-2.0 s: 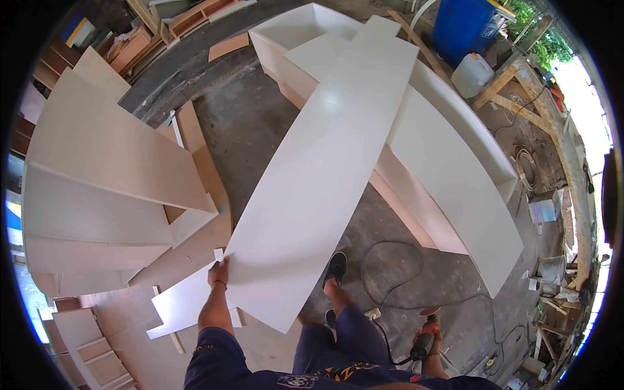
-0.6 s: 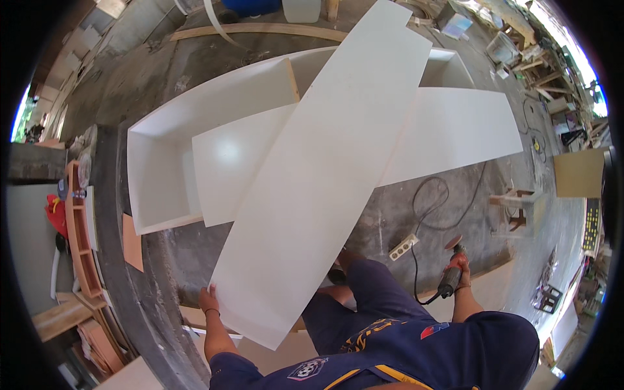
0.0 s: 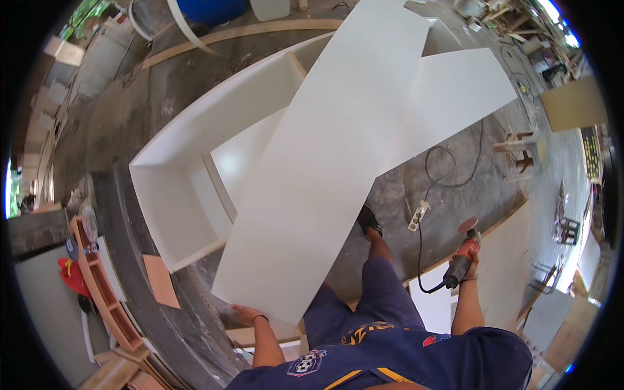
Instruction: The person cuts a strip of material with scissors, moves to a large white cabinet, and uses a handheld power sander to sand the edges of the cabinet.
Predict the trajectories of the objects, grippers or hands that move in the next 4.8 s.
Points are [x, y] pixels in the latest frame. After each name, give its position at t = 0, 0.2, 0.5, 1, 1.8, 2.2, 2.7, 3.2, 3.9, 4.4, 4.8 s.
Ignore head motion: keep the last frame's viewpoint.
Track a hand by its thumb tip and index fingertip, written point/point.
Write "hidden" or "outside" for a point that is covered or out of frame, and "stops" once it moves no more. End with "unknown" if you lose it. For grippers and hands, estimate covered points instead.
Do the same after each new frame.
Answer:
long white notched panel: [320, 161] [316, 161] [312, 161] [327, 147] [341, 119] [339, 114] [381, 105] [415, 116] [408, 125] [356, 145] [326, 151]
red and black power sander: [462, 259] [446, 279] [440, 289] [436, 294] [429, 300] [427, 298] [419, 314] [415, 317] [405, 313] [378, 310] [356, 318]
cream power strip: [418, 216] [401, 227] [382, 237] stops
left hand: [229, 303]/[244, 308] [224, 290]/[237, 298] [207, 277]/[216, 285] [204, 233]/[187, 235] [236, 144]/[228, 150] [266, 96]/[257, 113] [292, 83]/[281, 103] [342, 76]/[323, 91] [328, 114]/[328, 95] [246, 185]/[225, 167] [206, 184]/[190, 200]
right hand: [473, 248]/[461, 247] [457, 269]/[444, 270] [450, 282]/[438, 281] [447, 286]/[435, 283] [443, 296]/[430, 291] [438, 296]/[427, 290] [432, 313]/[421, 307] [427, 317]/[415, 310] [418, 314]/[406, 305] [390, 309]/[380, 299] [366, 318]/[357, 307]

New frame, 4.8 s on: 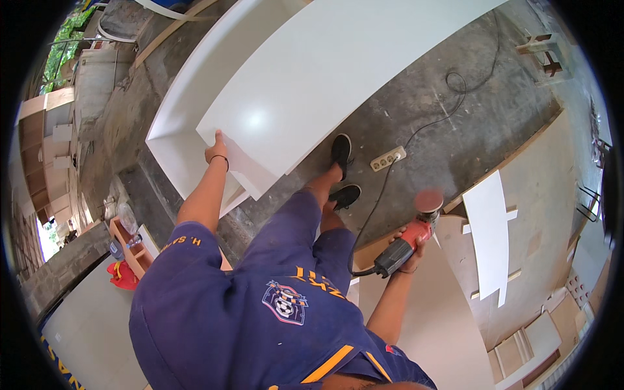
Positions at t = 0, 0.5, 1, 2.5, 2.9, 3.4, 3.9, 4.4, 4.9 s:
long white notched panel: [330, 51] [337, 51] [357, 53] stops
red and black power sander: [409, 239] [391, 256] [357, 241] [301, 229] [303, 224] [318, 207] [345, 182] [389, 149] [437, 116]
cream power strip: [388, 158] [390, 165] [350, 177] [312, 187] [313, 188] [318, 185] [322, 183] [327, 180] [353, 159]
left hand: [220, 129]/[210, 152] [230, 125]/[232, 140] [331, 109]/[299, 62] [324, 123]/[304, 66] [322, 124]/[301, 69] [318, 126]/[297, 70] [312, 128]/[291, 73] [316, 131]/[291, 76] [312, 134]/[291, 78]
right hand: [421, 237]/[410, 226] [403, 254]/[391, 244] [364, 235]/[349, 234] [304, 218]/[291, 223] [306, 211]/[295, 218] [321, 195]/[314, 198] [349, 167]/[338, 174] [393, 134]/[378, 143] [443, 99]/[424, 109]

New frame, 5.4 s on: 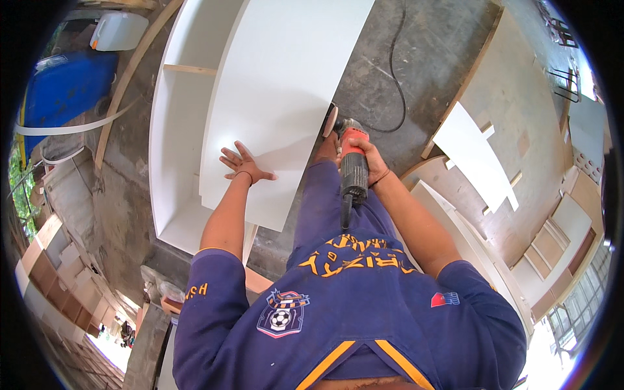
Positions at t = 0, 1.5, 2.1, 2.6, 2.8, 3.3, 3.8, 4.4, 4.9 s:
red and black power sander: [353, 153] [359, 131] [370, 94] [384, 59] [391, 43] [409, 22] [402, 41] [409, 37] [403, 32]
cream power strip: hidden [350, 92] [357, 85] [362, 78] [366, 77] [384, 51] hidden hidden hidden
left hand: [277, 175]/[235, 142] [322, 59]/[259, 75] [321, 61]/[258, 78] unknown
right hand: [352, 139]/[344, 151] [356, 115]/[349, 127] [365, 79]/[360, 90] [378, 42]/[372, 55] [387, 25]/[380, 37] [407, 5]/[398, 15] [400, 27]/[391, 37] [406, 25]/[397, 37] [398, 20]/[391, 32]

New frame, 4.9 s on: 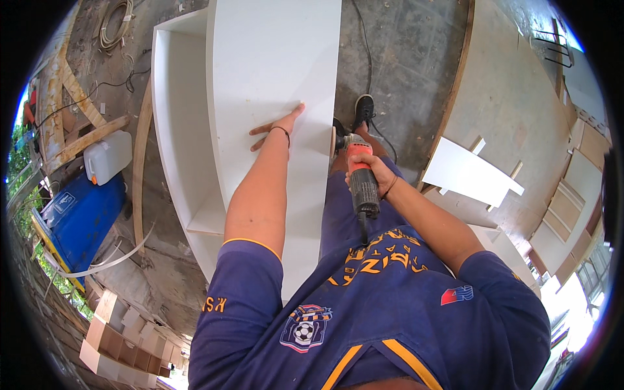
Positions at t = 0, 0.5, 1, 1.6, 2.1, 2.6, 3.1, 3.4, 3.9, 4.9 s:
red and black power sander: [361, 168] [362, 148] [367, 109] [372, 62] [376, 29] outside outside outside outside outside
left hand: [305, 101]/[252, 139] [301, 106]/[249, 143] [299, 111]/[249, 148] [301, 118]/[252, 151] [303, 129]/[253, 155] [305, 137]/[255, 163] [289, 95]/[249, 135] [282, 22]/[250, 69] [271, 14]/[265, 66] [276, 6]/[269, 57]
right hand: [354, 158]/[350, 169] [355, 138]/[351, 148] [359, 96]/[354, 108] [364, 48]/[360, 62] [370, 14]/[364, 30] outside outside outside outside outside

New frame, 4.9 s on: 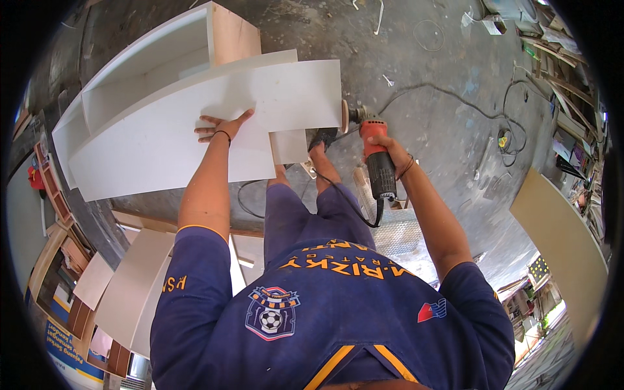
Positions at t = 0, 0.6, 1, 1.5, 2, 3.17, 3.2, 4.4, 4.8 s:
red and black power sander: [376, 149] [376, 138] [377, 123] [378, 108] [375, 126] [369, 105] [370, 108] [367, 252] [372, 266]
cream power strip: [310, 169] [307, 170] [305, 170] [305, 169] [311, 167] [326, 160] [327, 160] [300, 221] [311, 231]
right hand: [371, 139]/[367, 145] [369, 128]/[366, 136] [372, 114]/[367, 123] [372, 97]/[368, 106] [370, 115]/[366, 124] [361, 95]/[359, 100] [361, 97]/[359, 102] [378, 249]/[368, 234] [383, 265]/[377, 252]

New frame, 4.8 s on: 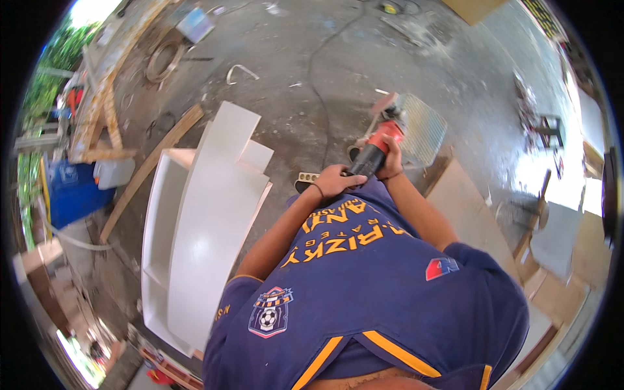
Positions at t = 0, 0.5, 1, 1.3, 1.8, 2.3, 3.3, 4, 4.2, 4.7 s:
red and black power sander: [380, 146] [417, 133] [410, 132] [410, 133] [415, 132] [414, 137] hidden hidden hidden hidden
cream power strip: [308, 178] [337, 160] [374, 137] [366, 141] [355, 146] [357, 149] hidden hidden hidden hidden
left hand: [364, 181]/[351, 177] [420, 161]/[401, 161] [410, 162]/[399, 156] [411, 162]/[403, 150] [343, 190]/[322, 188] [339, 212]/[322, 212] [383, 242]/[375, 245] [424, 263]/[415, 248] [423, 267]/[416, 249] [374, 302]/[381, 290]
right hand: [386, 135]/[372, 137] [427, 125]/[410, 123] [411, 119]/[405, 123] [405, 127]/[402, 127] [409, 127]/[409, 132] [405, 131]/[412, 143] [362, 124]/[369, 124] [329, 268]/[332, 261] [324, 284]/[326, 279] [316, 308]/[312, 303]

